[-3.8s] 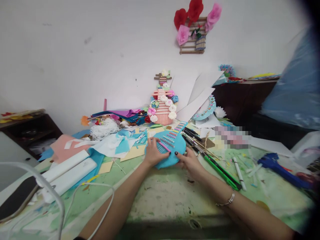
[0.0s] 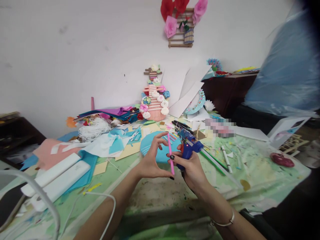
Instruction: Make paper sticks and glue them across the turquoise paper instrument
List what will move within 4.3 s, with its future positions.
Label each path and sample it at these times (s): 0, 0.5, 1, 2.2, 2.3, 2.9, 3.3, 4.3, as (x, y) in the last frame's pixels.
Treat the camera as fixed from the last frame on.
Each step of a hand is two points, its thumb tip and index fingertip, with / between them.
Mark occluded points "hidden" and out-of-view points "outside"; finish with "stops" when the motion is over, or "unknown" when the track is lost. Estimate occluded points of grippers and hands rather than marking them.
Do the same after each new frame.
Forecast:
pink paper stick: (171, 154) (164, 151) (167, 155) (166, 155) (166, 155) (165, 155) (165, 154) (162, 151)
blue hot glue gun: (189, 145) (194, 148) (200, 151) (199, 152) (200, 153) (200, 153) (199, 153) (196, 166)
left hand: (175, 178)/(169, 147) (161, 179)/(160, 140) (160, 188)/(165, 144) (160, 189)/(166, 144) (160, 189)/(166, 145) (157, 189)/(166, 144) (158, 188)/(164, 143) (155, 182)/(161, 141)
right hand: (171, 155)/(178, 148) (188, 156)/(184, 155) (190, 154)/(189, 166) (190, 157)/(196, 171) (191, 158)/(197, 172) (192, 158)/(198, 172) (192, 160)/(199, 175) (188, 173)/(198, 189)

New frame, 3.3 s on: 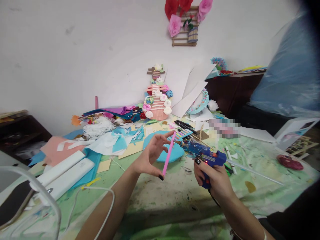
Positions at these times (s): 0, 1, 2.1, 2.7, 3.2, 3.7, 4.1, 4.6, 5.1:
pink paper stick: (169, 153) (166, 150) (165, 148) (165, 148) (165, 147) (165, 148) (167, 151) (169, 155) (169, 154)
blue hot glue gun: (205, 153) (202, 166) (202, 180) (201, 179) (200, 180) (200, 180) (197, 171) (197, 167) (200, 174)
left hand: (162, 187)/(168, 143) (159, 181)/(165, 140) (160, 175)/(163, 138) (159, 174)/(163, 138) (157, 174)/(163, 138) (157, 175)/(163, 138) (157, 178)/(166, 140) (158, 183)/(169, 142) (161, 186)/(168, 143)
right hand: (196, 160)/(203, 175) (193, 173)/(202, 189) (192, 190)/(205, 210) (191, 188)/(202, 207) (190, 191)/(202, 208) (192, 192)/(202, 212) (191, 181)/(199, 201) (192, 175)/(195, 189) (192, 185)/(200, 205)

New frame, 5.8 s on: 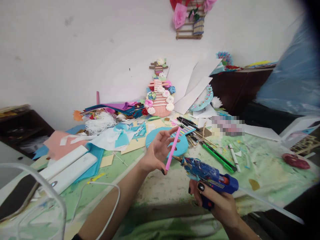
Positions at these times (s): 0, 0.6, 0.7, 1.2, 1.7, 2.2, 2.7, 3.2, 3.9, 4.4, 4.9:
pink paper stick: (173, 149) (173, 149) (173, 149) (174, 151) (175, 153) (176, 153) (176, 155) (177, 160) (177, 159) (173, 150) (159, 136)
blue hot glue gun: (209, 177) (210, 175) (211, 176) (208, 165) (210, 158) (211, 160) (212, 160) (217, 158) (217, 159) (237, 147) (250, 147)
left hand: (166, 179)/(171, 137) (164, 180)/(171, 137) (164, 181)/(171, 137) (165, 184)/(173, 140) (165, 185)/(175, 140) (165, 185)/(175, 140) (164, 187)/(176, 141) (160, 191)/(178, 142) (160, 191)/(179, 141) (161, 176)/(172, 135) (154, 157)/(155, 123)
right hand: (199, 184)/(196, 199) (197, 182)/(201, 200) (197, 182)/(202, 201) (198, 172)/(203, 188) (200, 164)/(204, 178) (200, 168)/(204, 180) (201, 168)/(204, 180) (207, 165)/(207, 175) (208, 164)/(208, 175) (223, 149)/(228, 152) (251, 148)/(261, 150)

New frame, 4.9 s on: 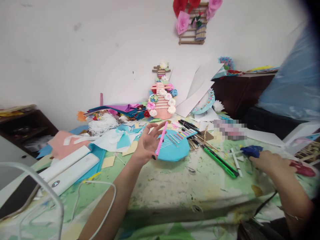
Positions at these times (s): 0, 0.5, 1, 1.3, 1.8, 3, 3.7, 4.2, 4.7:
turquoise paper instrument: (171, 144) (171, 144) (174, 133) (177, 134) (173, 135) (167, 138) stops
pink paper stick: (162, 139) (164, 138) (166, 140) stops
blue hot glue gun: (253, 152) (259, 159) stops
left hand: (156, 159)/(158, 125) (171, 150)/(160, 129) (172, 153)/(163, 130) (177, 153)/(164, 133) (176, 151)/(163, 133) (176, 151)/(165, 139) stops
right hand: (253, 153)/(264, 155) (181, 153)/(183, 157) (185, 150)/(187, 145) (188, 151)/(189, 146) (188, 154)/(189, 146) (184, 157)/(185, 147) stops

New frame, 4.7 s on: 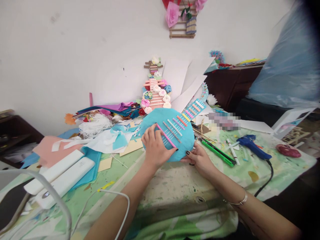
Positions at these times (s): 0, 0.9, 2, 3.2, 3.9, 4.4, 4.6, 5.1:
turquoise paper instrument: (169, 133) (169, 133) (169, 133) (174, 138) (176, 140) (182, 142) stops
pink paper stick: (166, 137) (166, 136) (167, 136) (172, 141) (175, 141) (179, 141) stops
left hand: (175, 147)/(164, 135) (167, 139)/(164, 132) (168, 137)/(161, 134) (159, 131)/(146, 125) (163, 136)/(156, 132) (159, 141)/(150, 147) (152, 138)/(150, 139) (167, 146)/(166, 136)
right hand: (184, 152)/(183, 141) (184, 151)/(184, 141) (184, 151)/(185, 141) (183, 150)/(192, 135) (189, 145)/(195, 134) (194, 144)/(198, 136) stops

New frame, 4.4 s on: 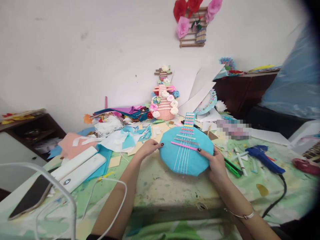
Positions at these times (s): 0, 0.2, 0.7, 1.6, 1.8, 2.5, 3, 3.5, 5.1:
turquoise paper instrument: (186, 147) (186, 147) (187, 146) (182, 149) (182, 149) (182, 149) (182, 150) (171, 144) (152, 131)
pink paper stick: (184, 146) (185, 147) (185, 146) (181, 149) (181, 149) (180, 149) (179, 149) (171, 142) hidden
left hand: (165, 145)/(156, 150) (158, 141)/(156, 142) (172, 149)/(171, 140) (168, 146)/(168, 145) (167, 146)/(168, 145) (166, 147)/(166, 147) (164, 147)/(165, 147) (154, 130)/(152, 130) (135, 127)/(140, 127)
right hand: (198, 149)/(203, 142) (199, 149)/(204, 142) (198, 149)/(203, 141) (193, 150)/(197, 143) (193, 150)/(197, 143) (193, 150)/(197, 143) (193, 149)/(197, 144) (184, 138)/(184, 135) (130, 102)/(132, 101)

